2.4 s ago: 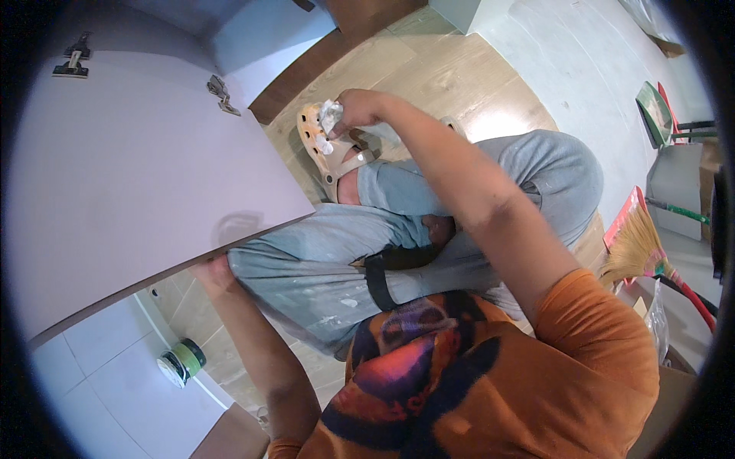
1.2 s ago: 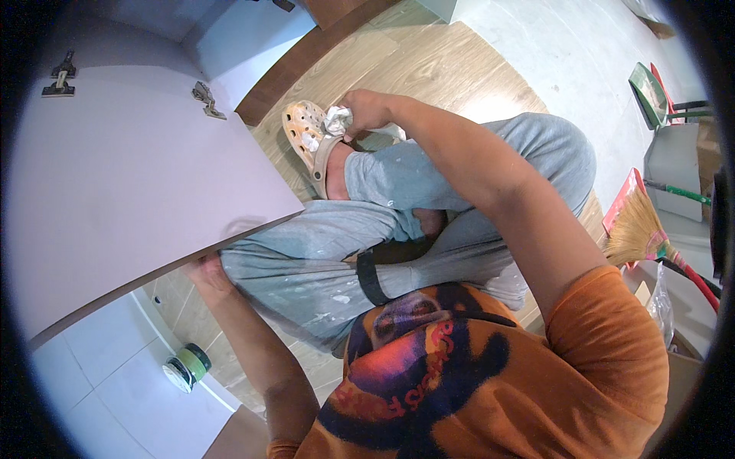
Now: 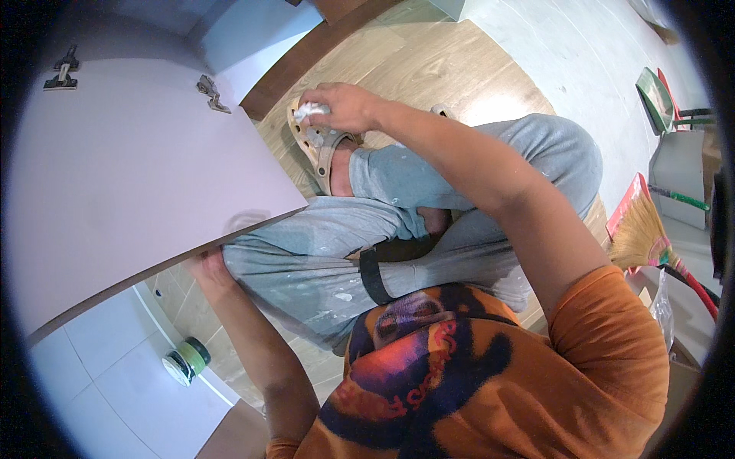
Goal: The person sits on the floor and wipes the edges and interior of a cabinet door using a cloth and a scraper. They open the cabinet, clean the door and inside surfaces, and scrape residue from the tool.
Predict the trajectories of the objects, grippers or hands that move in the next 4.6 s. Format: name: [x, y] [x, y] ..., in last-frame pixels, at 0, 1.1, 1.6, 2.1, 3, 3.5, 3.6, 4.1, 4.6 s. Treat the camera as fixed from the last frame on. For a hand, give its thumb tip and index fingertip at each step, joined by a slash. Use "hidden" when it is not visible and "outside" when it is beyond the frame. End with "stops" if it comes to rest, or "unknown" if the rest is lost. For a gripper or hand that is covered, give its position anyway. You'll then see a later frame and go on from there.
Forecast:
crumpled white cloth: [310, 111] [316, 129] [347, 113] [361, 133] [350, 154] [351, 194] [349, 203] [373, 202] [361, 167]
scraper blade with taped handle: hidden hidden hidden [316, 219] [310, 138] [324, 137] [339, 96] [312, 104] [320, 114]
left hand: [173, 228]/[180, 215] [175, 234]/[180, 221] [173, 238]/[178, 228] [331, 230]/[329, 217] [311, 169]/[316, 153] [338, 182]/[338, 156] [341, 194]/[353, 169] [367, 174]/[371, 169] [371, 177]/[343, 152]
right hand: [312, 125]/[306, 105] [330, 141]/[315, 148] [322, 96]/[317, 92] [335, 127]/[320, 126] [301, 138]/[308, 139] [315, 115]/[316, 124] [327, 84]/[324, 94] [316, 105]/[309, 104] [318, 122]/[312, 113]

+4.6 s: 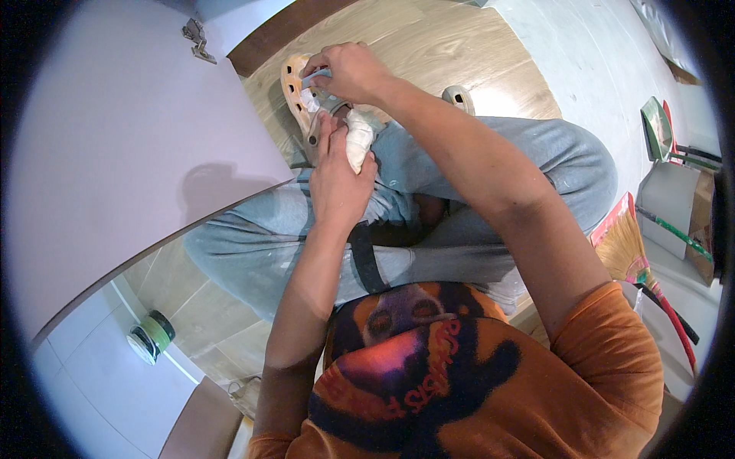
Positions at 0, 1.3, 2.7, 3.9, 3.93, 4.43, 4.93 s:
scraper blade with taped handle: [317, 77] [319, 87] [320, 90] [316, 91] stops
right hand: [313, 85]/[308, 75] [320, 95]/[317, 88] [320, 98]/[312, 95] stops

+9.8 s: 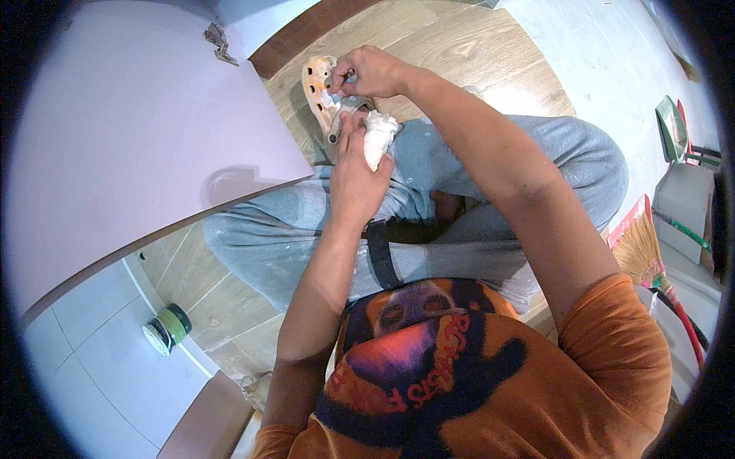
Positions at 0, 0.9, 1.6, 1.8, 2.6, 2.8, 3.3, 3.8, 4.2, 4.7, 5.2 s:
crumpled white cloth: [379, 139] [378, 138] [376, 138] [377, 139] [376, 141] [376, 140] [374, 137] [390, 107] [335, 68] [342, 69] hidden
scraper blade with taped handle: [345, 85] [342, 82] [336, 79] [335, 80] [336, 85] [334, 82] [343, 60] [383, 19] [348, 23] [372, 29] [394, 27]
left hand: [387, 158]/[368, 122] [387, 156]/[365, 121] [386, 155]/[364, 124] [385, 156]/[363, 123] [386, 155]/[361, 124] [386, 155]/[360, 125] [383, 154]/[357, 117] [382, 69]/[365, 53] [316, 48]/[328, 41] [313, 52]/[335, 39] unknown
right hand: [345, 92]/[337, 89] [342, 87]/[337, 82] [333, 85]/[326, 80] [334, 85]/[326, 82] [335, 95]/[336, 86] [332, 93]/[329, 84] [335, 65]/[340, 59] [379, 17]/[382, 18] [355, 24]/[347, 21] [375, 39]/[366, 33] [390, 36]/[385, 29]

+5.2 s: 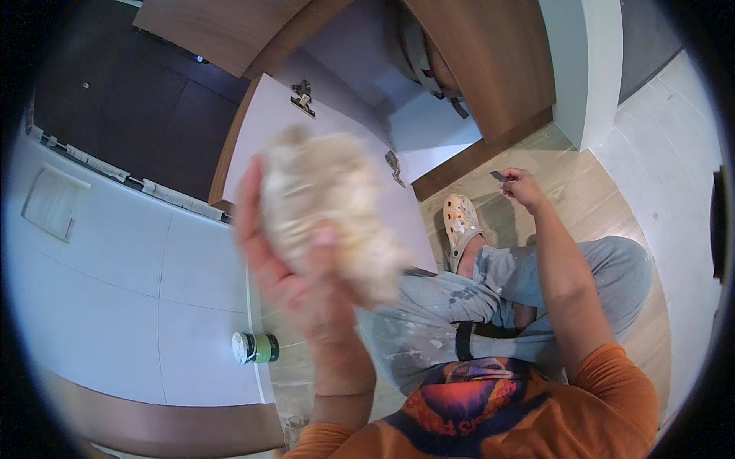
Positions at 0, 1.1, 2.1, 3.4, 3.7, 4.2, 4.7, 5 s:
crumpled white cloth: [331, 212] [320, 274] [445, 440] [342, 314] [346, 314] [347, 314] [363, 314] [363, 320]
scraper blade with taped handle: [503, 178] [499, 189] [504, 189] [496, 187] [497, 191] [489, 184] [360, 280] [353, 295]
left hand: [322, 216]/[237, 172] [292, 233]/[288, 247] outside/[458, 441] [298, 296]/[295, 290] [302, 300]/[296, 293] [305, 299]/[299, 294] [331, 289]/[320, 284] [333, 296]/[321, 291]
right hand: [500, 185]/[497, 179] [501, 197]/[496, 190] [507, 198]/[501, 193] [498, 195]/[494, 189] [499, 200]/[494, 192] [491, 193]/[486, 185] [369, 286]/[335, 266] [368, 295]/[336, 285]

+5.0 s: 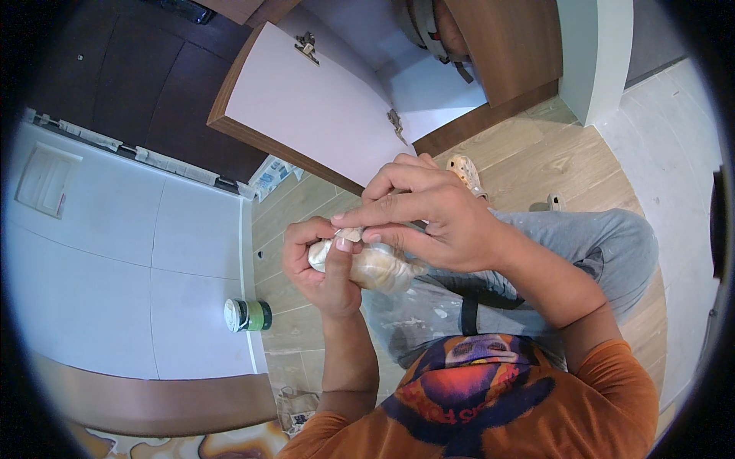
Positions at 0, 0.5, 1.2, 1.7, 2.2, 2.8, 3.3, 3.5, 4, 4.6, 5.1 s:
crumpled white cloth: [373, 265] [377, 266] [377, 270] [379, 273] [380, 273] [381, 272] [381, 274] [382, 277] [379, 264] [340, 266] [340, 266]
scraper blade with taped handle: [365, 233] [368, 232] [370, 227] [375, 226] [365, 235] [366, 235] [374, 230] [376, 230] [373, 205] [373, 237] [374, 237]
left hand: [341, 236]/[328, 231] [344, 238]/[330, 232] [343, 239]/[332, 233] [342, 237]/[332, 230] [334, 241]/[328, 235] [335, 243]/[329, 236] [338, 238]/[332, 230] [338, 238]/[334, 232] [340, 241]/[331, 234] [355, 231]/[349, 223] [357, 232]/[350, 220]
right hand: [381, 234]/[346, 220] [382, 236]/[354, 225] [394, 231]/[347, 233] [385, 232]/[346, 232] [377, 238]/[343, 225] [379, 240]/[347, 228] [387, 231]/[346, 231] [389, 228]/[348, 234] [383, 205]/[355, 199] [367, 223]/[358, 211] [369, 221]/[361, 208]

